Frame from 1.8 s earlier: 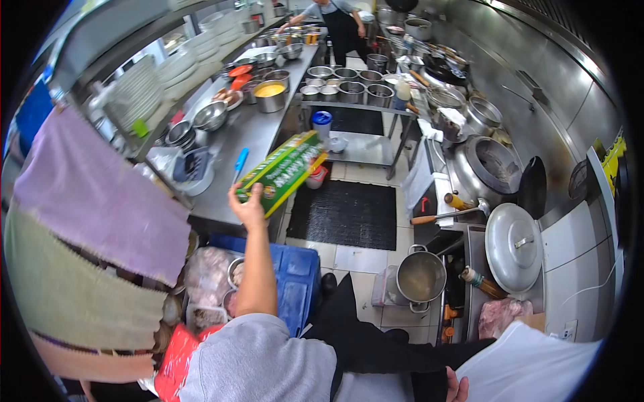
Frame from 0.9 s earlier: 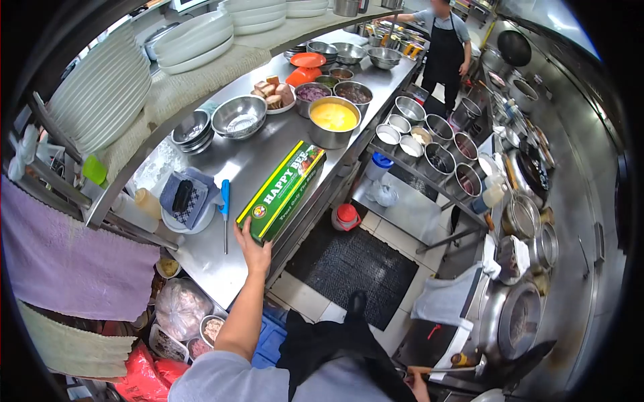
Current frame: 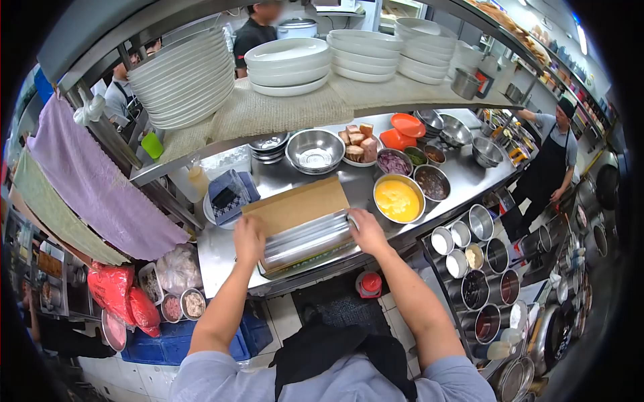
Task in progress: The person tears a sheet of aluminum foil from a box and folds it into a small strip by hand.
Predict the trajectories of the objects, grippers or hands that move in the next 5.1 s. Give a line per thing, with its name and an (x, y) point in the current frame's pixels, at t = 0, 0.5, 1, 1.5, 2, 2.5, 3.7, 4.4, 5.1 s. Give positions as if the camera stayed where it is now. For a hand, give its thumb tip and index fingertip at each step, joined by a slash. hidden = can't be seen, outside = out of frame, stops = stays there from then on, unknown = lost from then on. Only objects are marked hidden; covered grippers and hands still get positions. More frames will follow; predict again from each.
green cardboard aluminum foil box: (302, 233) (305, 229) (306, 228) (300, 231) (312, 245) stops
sheet of aluminum foil: hidden (303, 229) (305, 230) (303, 231) (296, 212) (295, 198) (344, 281) (290, 185) (306, 172)
left hand: (260, 231)/(258, 218) (273, 244)/(270, 229) (267, 241)/(265, 238) (267, 244)/(264, 235) (250, 212)/(248, 210) (231, 191)/(229, 190) (271, 309)/(266, 307) (216, 157)/(215, 153) (185, 114)/(182, 110)
right hand: (352, 227)/(350, 210) (337, 220)/(330, 210) (340, 211)/(337, 208) (341, 209)/(339, 208) (343, 180)/(342, 179) (351, 151)/(350, 148) (412, 256)/(413, 255) (357, 120)/(357, 116) (379, 79)/(378, 73)

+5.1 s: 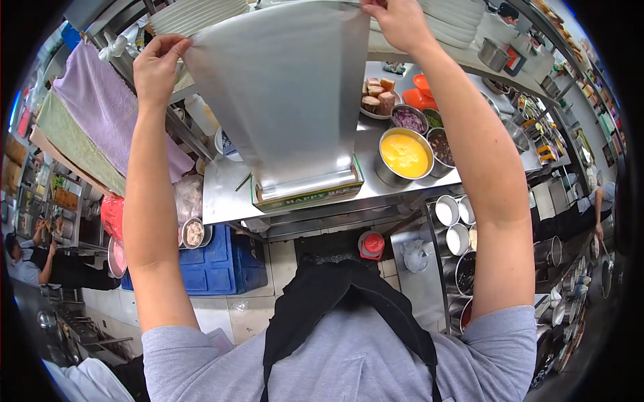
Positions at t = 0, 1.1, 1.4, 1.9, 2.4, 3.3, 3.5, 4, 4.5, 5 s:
sheet of aluminum foil: (287, 90) (319, 279) (313, 261) (301, 248) (274, 267) (241, 324) (252, 385) outside outside outside
left hand: (185, 41)/(184, 38) (279, 300)/(279, 303) (276, 296)/(275, 299) (265, 289)/(260, 288) (235, 295)/(230, 295) (271, 384)/(271, 387) outside outside outside outside
right hand: (366, 11)/(366, 7) (376, 331)/(375, 328) (365, 303)/(365, 298) (331, 299)/(331, 299) (328, 287)/(326, 280) (279, 308)/(267, 299) (282, 345)/(273, 344) outside outside outside

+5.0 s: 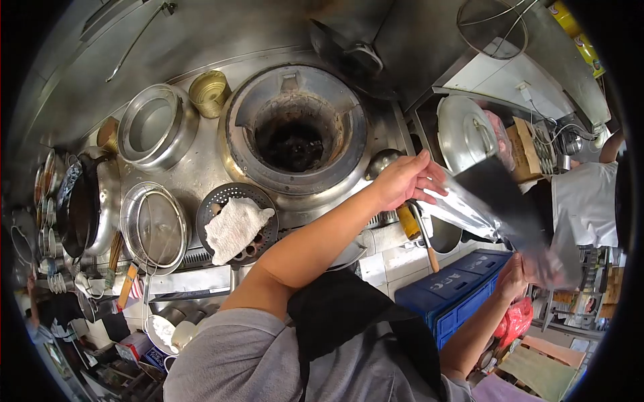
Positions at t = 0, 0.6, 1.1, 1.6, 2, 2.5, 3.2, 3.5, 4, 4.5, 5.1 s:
sheet of aluminum foil: (498, 216) (474, 252) (458, 243) (500, 201) (507, 158) (506, 141) (538, 196) (549, 225) (582, 223) (553, 177) outside
left hand: (422, 147)/(440, 175) (466, 192)/(476, 181) (467, 176)/(484, 171) (514, 136)/(545, 129) (448, 115)/(465, 50) (425, 134)/(421, 93) (542, 216)/(538, 206) (545, 195)/(544, 189) (558, 208)/(569, 204) (582, 121)/(582, 75) (51, 157)/(44, 107)
right hand: (517, 255)/(525, 250) (530, 248)/(535, 230) (525, 235)/(508, 224) (547, 223)/(567, 189) (520, 214)/(532, 199) (527, 209)/(538, 195) (550, 213)/(549, 198) (561, 216)/(559, 202) (601, 262)/(616, 231) (515, 112)/(481, 71) (456, 77)/(428, 5)

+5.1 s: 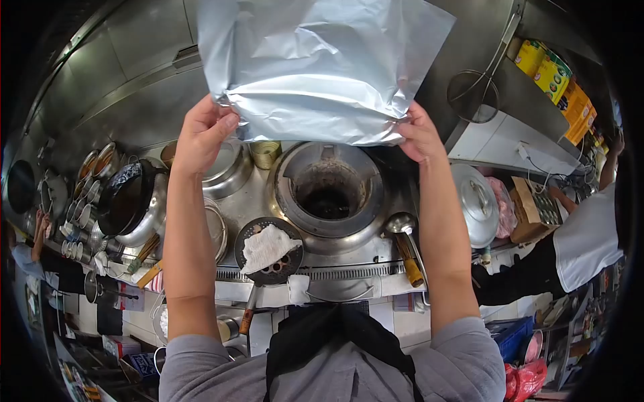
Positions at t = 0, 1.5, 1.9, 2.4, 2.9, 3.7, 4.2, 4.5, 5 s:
sheet of aluminum foil: (320, 70) (424, 119) (433, 129) (437, 179) (438, 206) (425, 206) (416, 209) (429, 208) (431, 199)
left hand: (237, 116)/(240, 98) (304, 26)/(315, 21) (310, 75)/(326, 75) (348, 115)/(346, 103) (366, 149)/(374, 139) (374, 156)/(383, 146) (388, 206)/(392, 189) (398, 208)/(410, 197) (389, 193)/(391, 182)
right hand: (397, 127)/(388, 95) (541, 134)/(541, 128) (530, 192)/(524, 165) (521, 220)/(526, 198) (507, 265)/(515, 242) (507, 225)/(489, 225) (454, 241)/(466, 218) (443, 218)/(449, 208) (462, 225)/(468, 221)

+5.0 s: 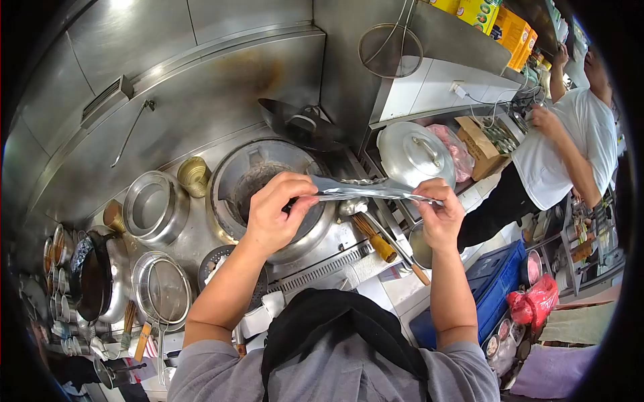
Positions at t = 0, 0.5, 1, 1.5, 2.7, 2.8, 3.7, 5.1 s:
sheet of aluminum foil: (367, 189) (373, 199) (372, 195) (345, 174) (298, 188) (299, 186) (302, 199) (334, 180)
left hand: (314, 200)/(310, 190) (317, 199)/(317, 189) (322, 199)/(323, 193) (278, 170)/(275, 158) (246, 159)/(239, 159) (247, 160)/(241, 161) (232, 188)/(227, 188) (309, 198)/(308, 191)
right hand: (415, 202)/(421, 197) (426, 197)/(441, 187) (434, 198)/(427, 190) (413, 200)/(391, 178) (337, 232)/(343, 212) (334, 233)/(343, 211) (360, 228)/(363, 227) (404, 212)/(409, 191)

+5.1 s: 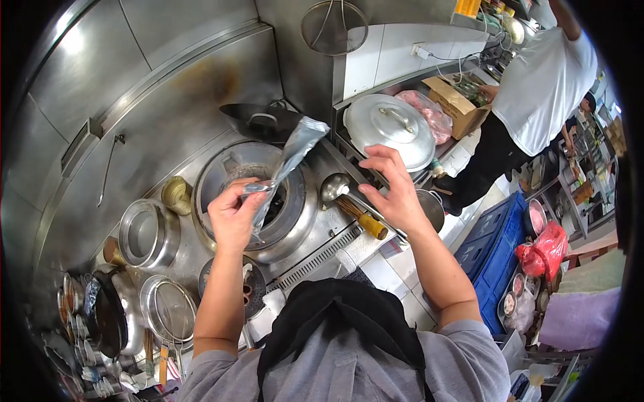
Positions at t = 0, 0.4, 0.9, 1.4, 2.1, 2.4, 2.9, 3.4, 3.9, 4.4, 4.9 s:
sheet of aluminum foil: (285, 171) (281, 180) (270, 211) (272, 201) (270, 187) (274, 202) (272, 217) (260, 215) (284, 204) (298, 182) (297, 168)
left hand: (263, 194)/(261, 187) (250, 212)/(246, 206) (221, 216)/(215, 213) (221, 209)/(212, 208) (257, 193)/(245, 191) (229, 207)/(214, 185) (233, 215)/(222, 216) (248, 210)/(237, 212) (212, 219)/(205, 203) (240, 185)/(235, 176) (240, 172)/(239, 165)
right hand: (366, 187)/(365, 164) (336, 169)/(327, 149) (325, 182)/(331, 174) (331, 177)/(333, 169) (293, 190)/(292, 178) (284, 187)/(292, 182) (319, 179)/(326, 175) (278, 213)/(271, 186) (314, 189)/(329, 182) (384, 168)/(368, 155) (362, 162)/(357, 157)

